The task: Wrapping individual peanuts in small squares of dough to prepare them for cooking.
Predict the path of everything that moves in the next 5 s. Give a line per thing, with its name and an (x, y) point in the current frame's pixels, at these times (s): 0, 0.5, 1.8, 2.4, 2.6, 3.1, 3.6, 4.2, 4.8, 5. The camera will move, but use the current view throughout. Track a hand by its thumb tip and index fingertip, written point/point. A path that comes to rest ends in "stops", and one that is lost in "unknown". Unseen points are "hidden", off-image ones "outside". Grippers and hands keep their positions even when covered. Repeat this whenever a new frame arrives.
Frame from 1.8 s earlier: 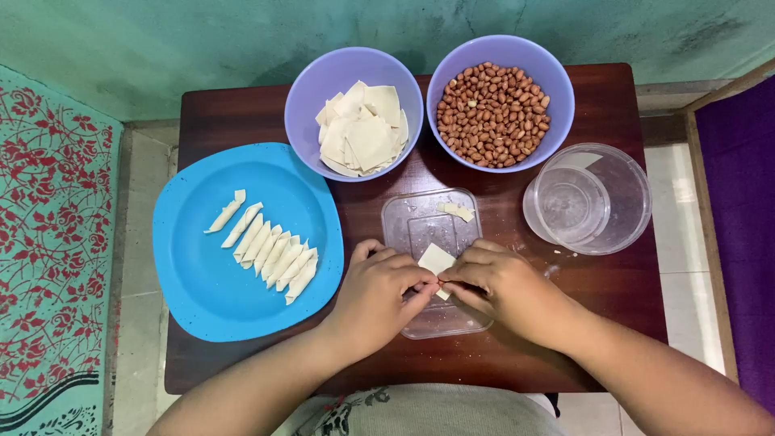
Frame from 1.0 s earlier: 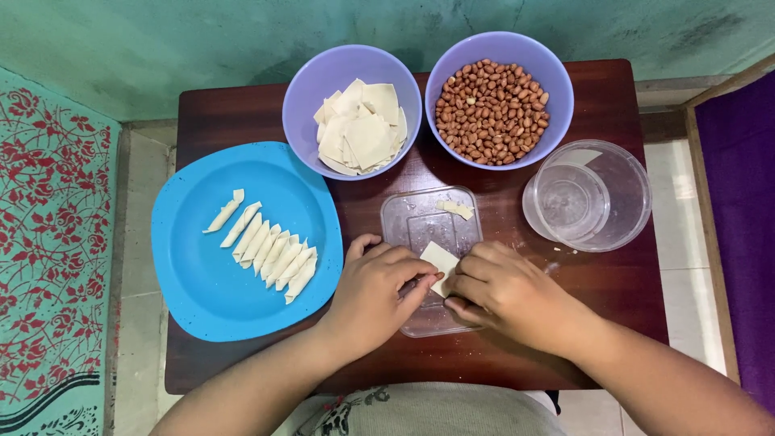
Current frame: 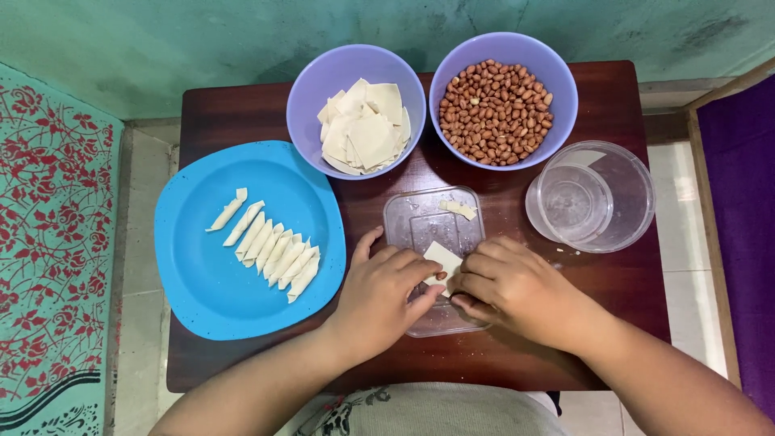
right hand: (455, 295)/(469, 285) (449, 296)/(468, 296) (450, 289)/(456, 275) (451, 281)/(448, 272) (450, 283)/(448, 268) (452, 286)/(450, 272) (452, 284)/(450, 272) (451, 284)/(451, 271) (452, 278)/(451, 269) (450, 278)/(448, 264)

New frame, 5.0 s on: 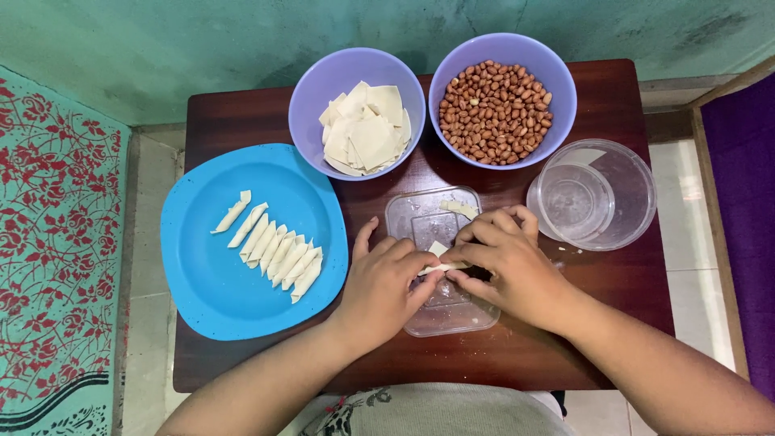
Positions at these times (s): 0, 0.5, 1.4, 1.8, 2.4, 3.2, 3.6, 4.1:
dough square rolled around a peanut: (440, 262) (437, 259) (443, 255) (444, 254) (441, 257) (438, 255) (427, 257) (429, 250)
left hand: (440, 272)/(432, 265) (438, 271)/(431, 261) (431, 266)/(429, 254) (431, 266)/(429, 256) (432, 265)/(428, 258) (430, 265)/(426, 258) (432, 262)/(427, 256) (429, 258)/(426, 249)
right hand: (451, 275)/(449, 262) (450, 269)/(448, 262) (540, 198)/(561, 191) (516, 222)/(557, 220) (463, 271)/(443, 242) (455, 277)/(436, 232) (442, 263)/(441, 255) (442, 257)/(434, 239)

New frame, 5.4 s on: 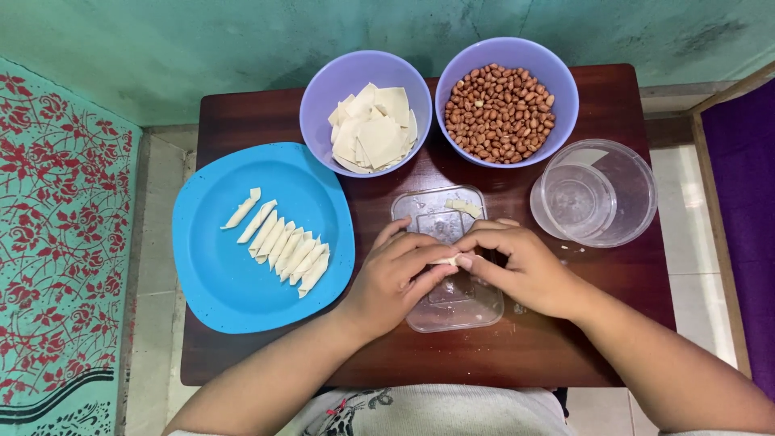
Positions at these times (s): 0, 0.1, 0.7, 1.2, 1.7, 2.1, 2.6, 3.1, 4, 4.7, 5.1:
dough square rolled around a peanut: (449, 260) (455, 257) (439, 259) (437, 259) (451, 258) (451, 259) (450, 256) (448, 258) (440, 280) (219, 256) (199, 230)
left hand: (453, 266)/(457, 251) (452, 267)/(454, 248) (452, 268)/(449, 253) (451, 269)/(450, 252) (451, 271)/(448, 254) (452, 270)/(445, 253) (456, 272)/(448, 249) (452, 272)/(444, 253) (435, 292)/(441, 272) (226, 267)/(213, 254) (194, 246)/(188, 232)
right hand: (461, 262)/(453, 264) (460, 268)/(454, 261) (457, 263)/(452, 254) (456, 261)/(451, 255) (455, 263)/(451, 246) (456, 261)/(455, 247) (456, 261)/(452, 247) (455, 264)/(451, 251) (451, 285)/(444, 271) (238, 260)/(231, 250) (220, 222)/(206, 216)

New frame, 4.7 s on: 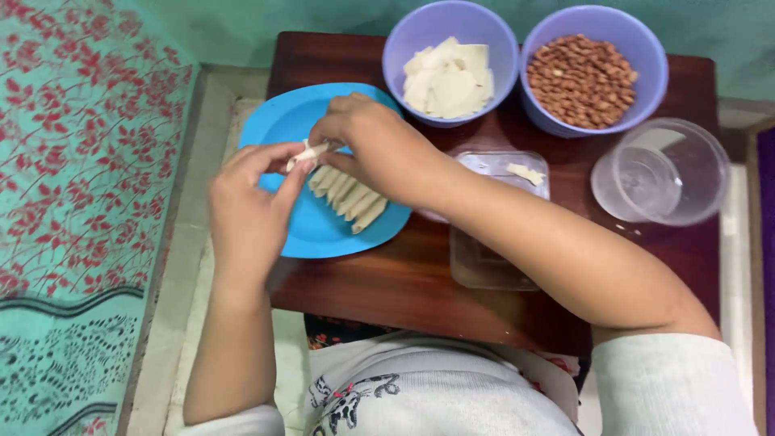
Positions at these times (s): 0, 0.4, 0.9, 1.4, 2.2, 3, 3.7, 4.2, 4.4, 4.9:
dough square rolled around a peanut: (309, 154) (282, 136) (295, 142) (302, 152) (309, 159) (308, 162) (314, 170) (313, 170) (316, 168) (318, 177)
dough roll with a flared tip: (307, 142) (307, 142) (307, 142) (319, 158) (323, 165) hidden hidden hidden hidden hidden
slender dough roll: (317, 157) (317, 157) (317, 157) (318, 166) (308, 173) (308, 173) (308, 173) (308, 173) (308, 173) hidden
left hand: (311, 167)/(303, 151) (273, 149)/(271, 134) (281, 152)/(280, 144) (293, 162)/(289, 151) (302, 162)/(299, 155) (307, 168)/(301, 158) (299, 162)/(305, 167) (299, 163)/(304, 162) (305, 163)/(308, 166) (308, 168)/(310, 165)
right hand: (326, 163)/(323, 149) (299, 135)/(287, 126) (303, 136)/(296, 137) (303, 141)/(302, 142) (317, 152)/(313, 149) (322, 153)/(315, 153) (325, 156)/(324, 160) stops

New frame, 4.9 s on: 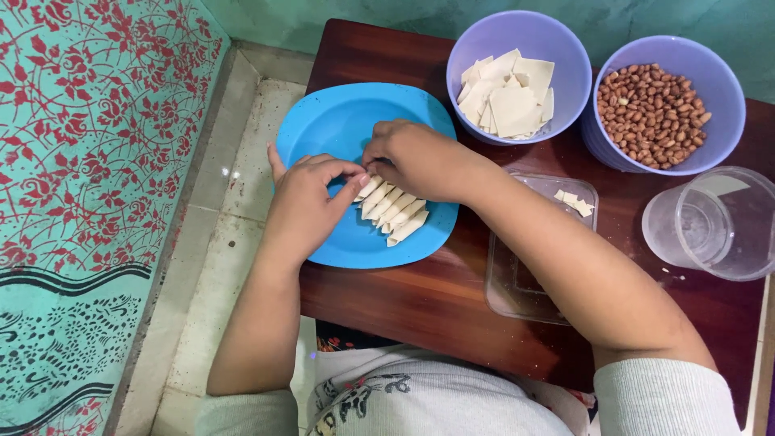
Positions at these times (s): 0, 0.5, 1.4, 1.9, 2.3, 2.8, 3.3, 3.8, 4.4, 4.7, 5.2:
flat dough square: hidden hidden (519, 124) (520, 122) (518, 123) (523, 123) (588, 178) (572, 253) (559, 263) (566, 247) (546, 257)
left hand: (363, 177)/(362, 174) (366, 177)/(364, 172) (502, 97)/(489, 105) (500, 117)/(503, 99) (496, 122)/(490, 110) (510, 111)/(501, 108) (561, 178)/(562, 169) (565, 271)/(556, 231) (539, 260)/(542, 255) (529, 250)/(545, 266) (540, 269)/(548, 262)
right hand: (376, 168)/(373, 170) (379, 171)/(373, 169) (546, 93)/(545, 100) (547, 109)/(547, 107) (537, 132)/(540, 117) (542, 116)/(544, 110) (599, 171)/(603, 135) (580, 271)/(577, 223) (582, 258)/(571, 256) (576, 263)/(584, 253) (573, 273)/(590, 222)

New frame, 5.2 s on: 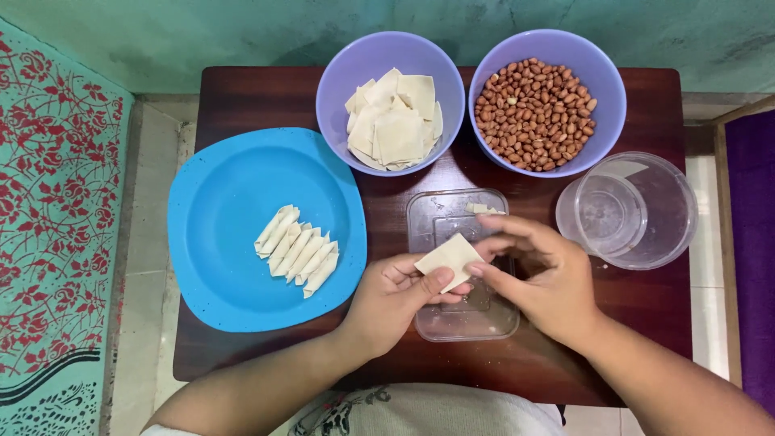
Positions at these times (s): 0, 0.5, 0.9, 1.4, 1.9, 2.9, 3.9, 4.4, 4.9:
flat dough square: (451, 263) (447, 258) (462, 266) (466, 259) (465, 276) (472, 271) stops
left hand: (444, 278)/(458, 264) (438, 261)/(446, 250) (438, 265)/(446, 259) (450, 277)/(457, 269) (445, 279)/(446, 269) (451, 274)/(451, 269) (452, 277)/(449, 261) (450, 273)/(448, 258) (449, 272)/(451, 240)
right hand: (479, 274)/(483, 220) (466, 280)/(467, 229) (476, 266)/(479, 219) (462, 291)/(474, 202) (474, 282)/(470, 221) (472, 295)/(475, 219) (473, 290)/(476, 208) (493, 265)/(491, 207) (489, 277)/(483, 219)

